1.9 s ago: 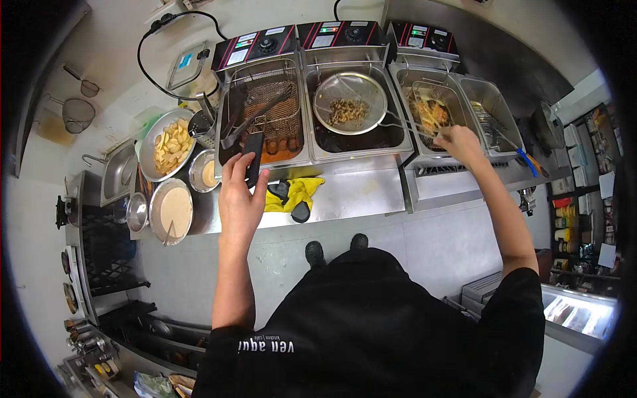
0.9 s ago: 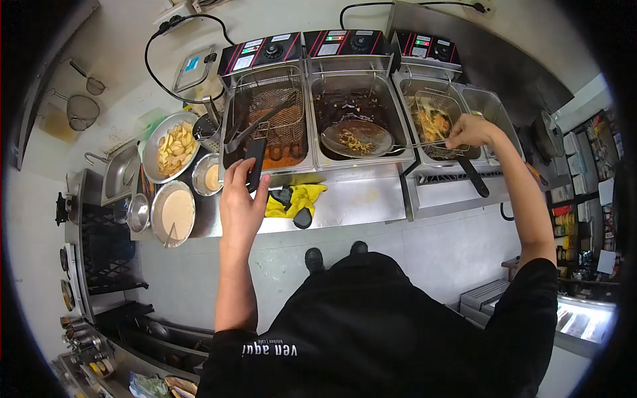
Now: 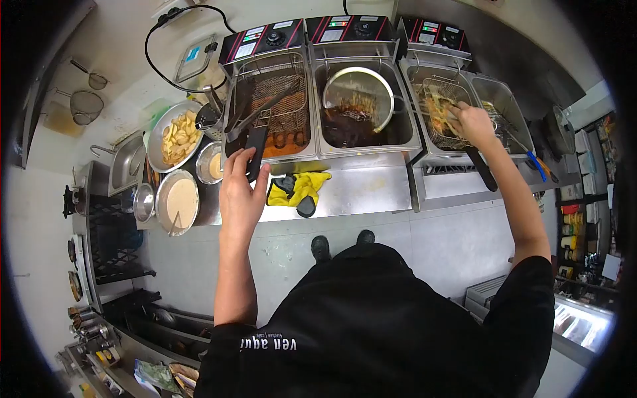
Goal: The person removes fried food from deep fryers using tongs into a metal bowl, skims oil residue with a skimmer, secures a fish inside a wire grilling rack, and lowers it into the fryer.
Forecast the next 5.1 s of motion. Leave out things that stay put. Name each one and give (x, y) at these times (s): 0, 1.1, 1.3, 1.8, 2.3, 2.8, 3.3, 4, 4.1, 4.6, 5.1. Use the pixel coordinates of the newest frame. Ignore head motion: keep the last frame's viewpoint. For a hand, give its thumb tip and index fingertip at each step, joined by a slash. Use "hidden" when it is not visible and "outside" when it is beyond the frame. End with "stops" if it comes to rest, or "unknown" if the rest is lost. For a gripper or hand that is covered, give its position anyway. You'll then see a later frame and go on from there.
round mesh skimmer: (358, 100) (357, 97) (364, 91) (365, 117) (360, 111) (362, 91) (361, 118) (356, 96) (356, 93) (360, 113) (363, 125)
right hand: (452, 121)/(452, 109) (445, 140)/(452, 136) (452, 127)/(456, 116) (463, 135)/(465, 124) (440, 136)/(449, 132) (452, 127)/(457, 117) (464, 130)/(464, 119) (448, 130)/(453, 123) (452, 132)/(456, 123) (456, 124)/(457, 112) (462, 142)/(465, 140)

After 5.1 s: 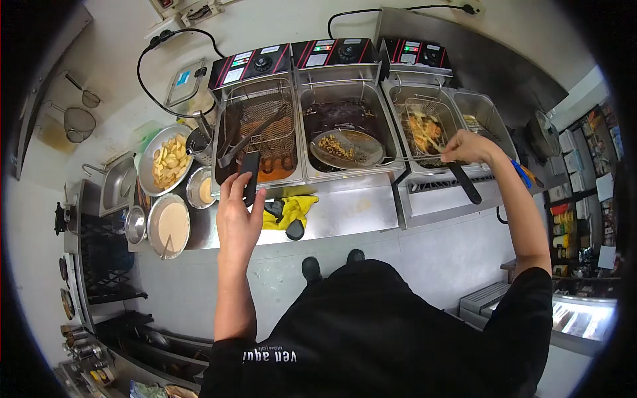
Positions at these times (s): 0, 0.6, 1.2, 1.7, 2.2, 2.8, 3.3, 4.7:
round mesh skimmer: (347, 149) (341, 118) (349, 142) (345, 139) (347, 114) (346, 140) (351, 142) (346, 138)
right hand: (443, 160)/(447, 157) (432, 154)/(436, 148) (444, 152)/(446, 143) (431, 148)/(436, 141) (440, 146)/(441, 134) (448, 149)/(446, 136) (452, 152)/(452, 144) (446, 149)/(443, 135)

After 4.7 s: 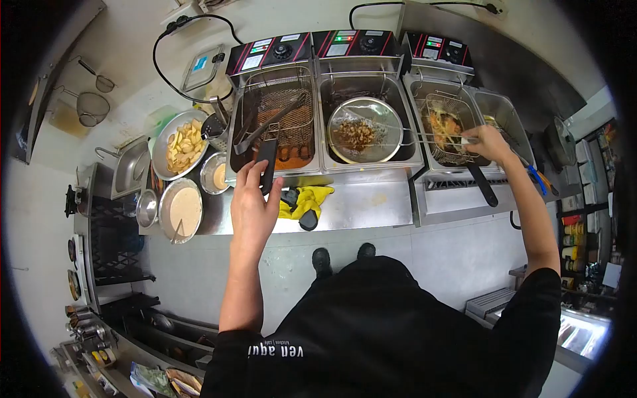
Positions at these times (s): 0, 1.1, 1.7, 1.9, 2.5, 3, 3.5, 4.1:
round mesh skimmer: (365, 130) (370, 108) (365, 130) (366, 133) (366, 114) (380, 105) (386, 123) (384, 117)
left hand: (278, 179)/(263, 163) (283, 178)/(267, 162) (281, 179)/(266, 162) (282, 178)/(268, 161) (282, 158)/(247, 130) (361, 31)/(358, 26) (374, 41)/(364, 38) (389, 39)/(379, 25)
right hand: (466, 148)/(464, 134) (460, 142)/(461, 130) (469, 150)/(467, 138) (469, 154)/(469, 146) (455, 156)/(458, 148) (463, 130)/(463, 118) (470, 124)/(466, 113) (457, 135)/(459, 133)

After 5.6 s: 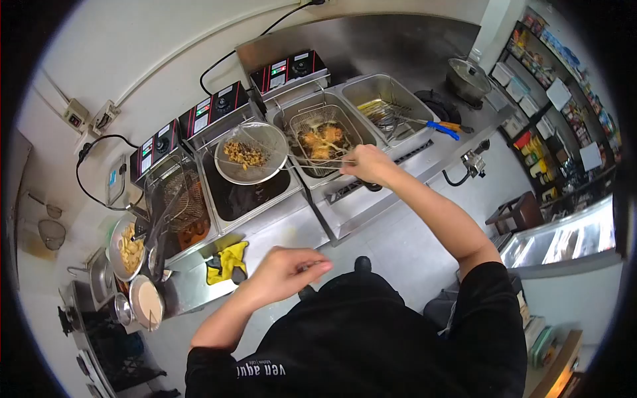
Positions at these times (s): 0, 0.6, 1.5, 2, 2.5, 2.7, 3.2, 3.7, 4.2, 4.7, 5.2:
round mesh skimmer: (252, 153) (252, 172) (385, 51) (401, 51) (404, 42) (393, 58) (384, 107) hidden hidden hidden hidden
wire grilling rack: (384, 118) (384, 118) (387, 113) (375, 119) (391, 95) (403, 107) (410, 92) (443, 174) (416, 385) (460, 378) (467, 360)
left hand: (326, 267)/(325, 264) (376, 202)/(371, 201) (402, 114)/(399, 112) (386, 114)/(384, 114) (406, 81)/(403, 80) (416, 78)/(417, 76) (438, 57)/(440, 54) (471, 188)/(493, 192) (425, 390)/(430, 397) (470, 369)/(470, 367) (485, 345)/(492, 338)
right hand: (345, 173)/(349, 167) (349, 161)/(352, 158) (462, 87)/(465, 84) (473, 83)/(475, 83) (473, 71)/(475, 71) (468, 83)/(470, 84) (442, 120)/(448, 118) (512, 230)/(513, 213) outside outside (485, 381)/(487, 385)

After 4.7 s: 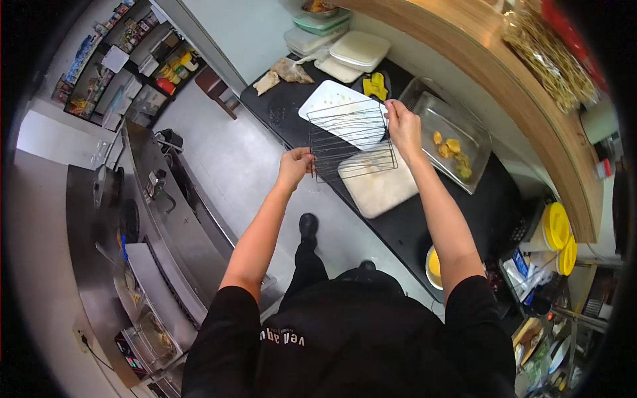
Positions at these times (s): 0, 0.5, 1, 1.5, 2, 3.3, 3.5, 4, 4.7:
wire grilling rack: (351, 139) (337, 108) (346, 106) (336, 106) (346, 113) hidden hidden hidden hidden
black-handled fryer basket with fried pieces: (157, 338) (157, 338) (157, 338) (157, 338) (157, 338) (157, 338) (157, 338) (138, 343) (153, 336)
left hand: (311, 153)/(312, 150) (306, 118)/(300, 109) (321, 104)/(320, 110) (314, 108)/(317, 109) (308, 125)/(314, 121) (324, 292)/(349, 293) (262, 357)/(276, 373) (234, 379)/(241, 396) (246, 395)/outside
right hand: (388, 105)/(387, 106) (356, 94)/(364, 86) (337, 139)/(341, 134) (346, 99)/(349, 98) (373, 68)/(376, 70) (174, 312)/(188, 309) (145, 325)/(163, 329) (140, 341)/(145, 342) (129, 334)/(139, 338)

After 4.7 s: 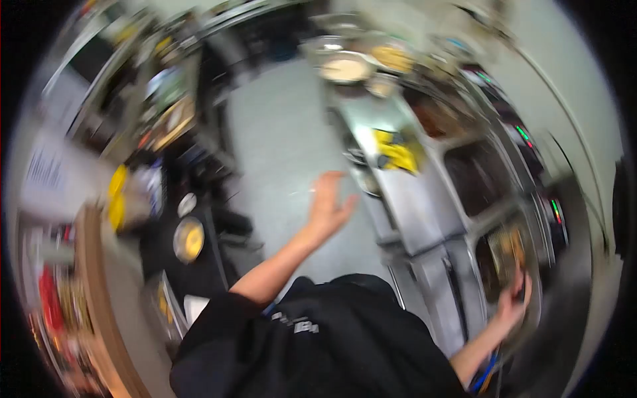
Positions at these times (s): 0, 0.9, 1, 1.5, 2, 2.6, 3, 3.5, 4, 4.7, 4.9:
split silver fish: hidden (169, 115) (169, 115) (172, 114) (157, 118) (165, 291) (215, 366) outside (195, 392) (205, 379) (215, 389)
left hand: (352, 197)/(343, 176) (177, 128)/(171, 130) (173, 127)/(169, 129) (174, 122)/(170, 128) (162, 128)/(163, 132) (183, 308)/(183, 303) (235, 375)/(234, 372) outside (230, 388)/(228, 387) (203, 389)/(202, 388) (199, 390)/(197, 389)
right hand: (526, 282)/(520, 268) (215, 116)/(220, 116) (198, 109)/(202, 106) (176, 105)/(178, 104) (157, 103)/(159, 103) (146, 272)/(145, 277) (201, 362)/(198, 359) outside (192, 387)/(192, 386) (205, 372)/(205, 371) (212, 380)/(213, 381)

